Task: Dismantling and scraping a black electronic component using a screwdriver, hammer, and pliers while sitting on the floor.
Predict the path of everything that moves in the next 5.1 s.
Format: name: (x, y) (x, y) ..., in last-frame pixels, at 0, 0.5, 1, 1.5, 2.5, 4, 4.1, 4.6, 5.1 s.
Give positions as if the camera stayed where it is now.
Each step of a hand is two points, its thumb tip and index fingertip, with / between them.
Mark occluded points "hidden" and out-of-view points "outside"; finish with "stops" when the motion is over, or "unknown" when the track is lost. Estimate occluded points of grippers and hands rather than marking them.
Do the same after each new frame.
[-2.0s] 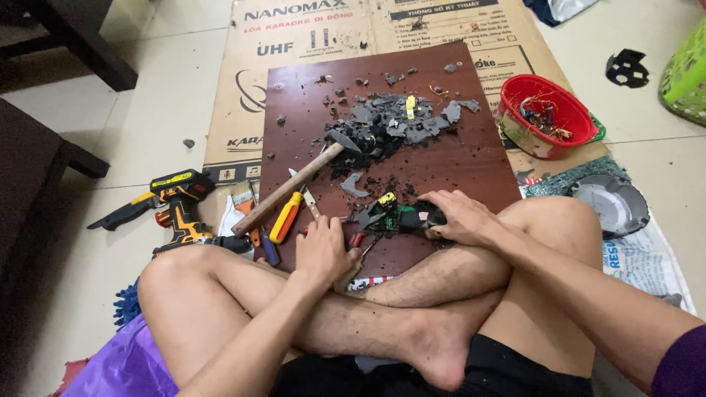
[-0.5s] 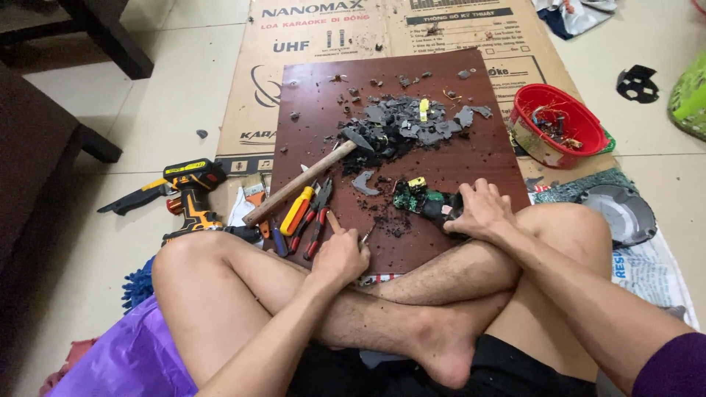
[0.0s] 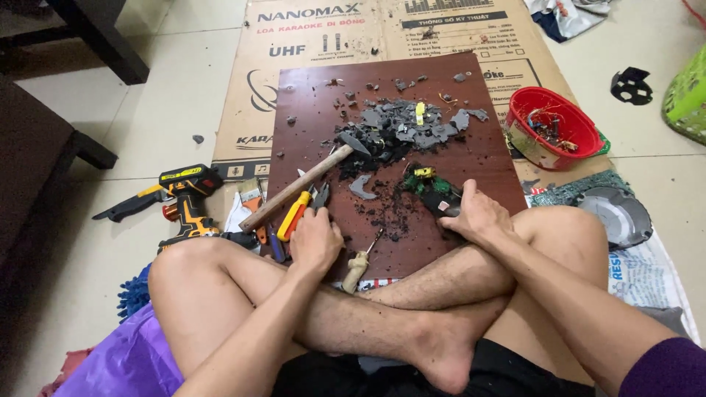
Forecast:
black electronic component with green circuit board: (435, 193) (432, 195) (444, 185) (450, 187) (437, 196) (440, 192) (441, 190) (445, 177) (435, 183)
red and black pliers: (319, 203) (318, 206) (310, 203) (388, 203) (420, 217) (428, 228) (425, 224) (427, 216) (411, 229)
left hand: (333, 226)/(326, 224) (324, 224)/(310, 226) (308, 224)/(300, 218) (391, 232)/(386, 217) (436, 241)/(432, 233) (422, 212)/(427, 213) (419, 207)/(425, 205) (421, 207)/(428, 202) (400, 250)/(405, 248)
right hand: (444, 220)/(467, 196) (440, 224)/(464, 197) (443, 212)/(472, 191) (438, 217)/(474, 198) (437, 227)/(466, 204) (439, 228)/(469, 201) (442, 223)/(470, 200) (437, 206)/(465, 198) (420, 206)/(423, 192)

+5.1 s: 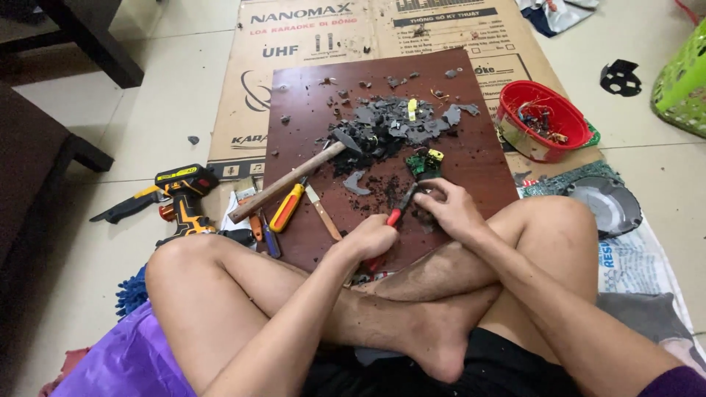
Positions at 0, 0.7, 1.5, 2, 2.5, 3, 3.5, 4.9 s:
red and black pliers: (394, 218) (326, 218) (276, 211) (286, 219) stops
wooden-handled knife: (319, 206) (319, 206) (319, 206) (310, 195) (334, 200) (390, 211) (414, 208) (418, 207)
left hand: (392, 244)/(397, 242) (360, 239)/(363, 231) (329, 228)/(311, 223) (325, 225)/(316, 215) (341, 222)/(322, 218) (391, 227)/(391, 227) (413, 219)/(406, 200) (417, 217)/(416, 197)
right hand: (411, 199)/(414, 186) (421, 199)/(422, 196) (416, 205)/(424, 203) (421, 201)/(423, 201) (422, 200)/(424, 199) (428, 197)/(430, 200) (428, 207)/(429, 207) (429, 205)/(429, 204)

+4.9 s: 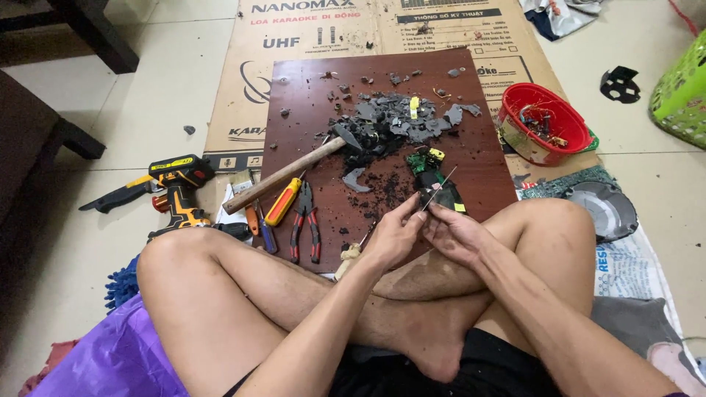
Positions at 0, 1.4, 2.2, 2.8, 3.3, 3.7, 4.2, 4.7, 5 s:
wooden-handled knife: (425, 206) (421, 205) (416, 202) (413, 203) (416, 207) (404, 205) (412, 211) (414, 209) (404, 206)
left hand: (422, 216)/(420, 196) (421, 209)/(422, 199) (418, 208)/(417, 201) (409, 210)/(405, 199) (409, 216)/(408, 203) (399, 214)/(398, 204) (407, 219)/(406, 205) (412, 218)/(411, 205) (399, 213)/(407, 208)
right hand: (433, 204)/(432, 203) (426, 204)/(426, 198) (430, 198)/(429, 196) (421, 206)/(422, 198) (418, 210)/(422, 205) stops

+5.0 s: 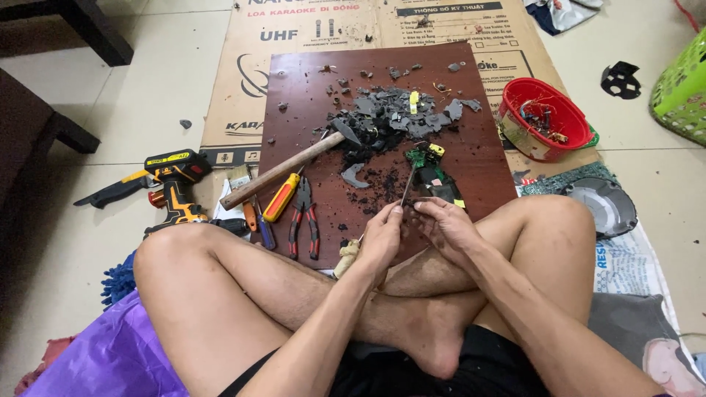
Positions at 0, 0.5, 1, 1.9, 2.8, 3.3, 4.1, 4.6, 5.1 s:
left hand: (397, 210)/(406, 205) (411, 214)/(408, 199) (403, 217)/(403, 202) (406, 213)/(406, 200) (403, 215)/(405, 205) (404, 214)/(406, 202) (405, 216)/(408, 206) (403, 218)/(406, 210) (410, 218)/(410, 206)

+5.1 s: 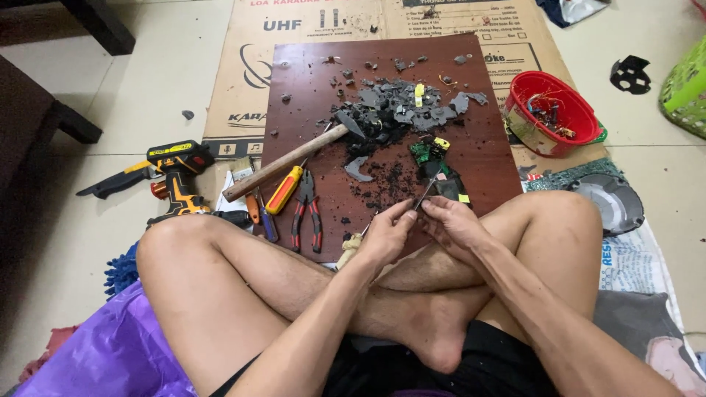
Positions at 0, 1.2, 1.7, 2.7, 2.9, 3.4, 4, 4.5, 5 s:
wooden-handled knife: (417, 206) (417, 203) (414, 201) (415, 206) (413, 207) (367, 218) (390, 234) (391, 236) (396, 247)
left hand: (414, 214)/(414, 203) (415, 211)/(414, 198) (407, 209)/(412, 200) (412, 217)/(410, 203) (411, 216)/(412, 203) (364, 209)/(373, 213) (390, 244)/(393, 251) (395, 246)/(394, 259) (405, 236)/(406, 246)

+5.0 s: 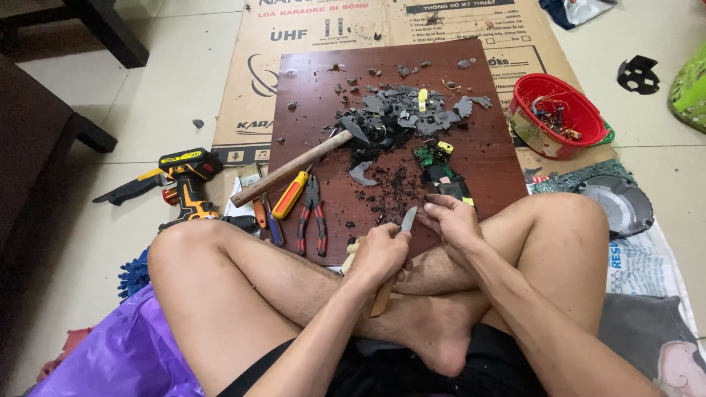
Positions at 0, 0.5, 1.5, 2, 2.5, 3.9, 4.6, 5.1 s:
black electronic component with green circuit board: (443, 174) (443, 174) (443, 174) (443, 174) (443, 174) (443, 174) (443, 174) (429, 189)
wooden-handled knife: (398, 248) (399, 248) (404, 251) (405, 263) (400, 248) (385, 247) (354, 257) (324, 209)
left hand: (406, 237)/(409, 248) (408, 234)/(412, 250) (415, 225)/(419, 241) (415, 229)/(410, 225) (410, 206)/(410, 217) (390, 216)/(387, 234) (361, 219)/(363, 233) (334, 224)/(319, 206)
right hand: (427, 206)/(429, 197) (423, 205)/(426, 199) (418, 213)/(421, 203) (423, 207)/(425, 199) (430, 197)/(437, 192) (425, 200)/(430, 197) (443, 170)/(471, 170) (452, 210)/(452, 176)

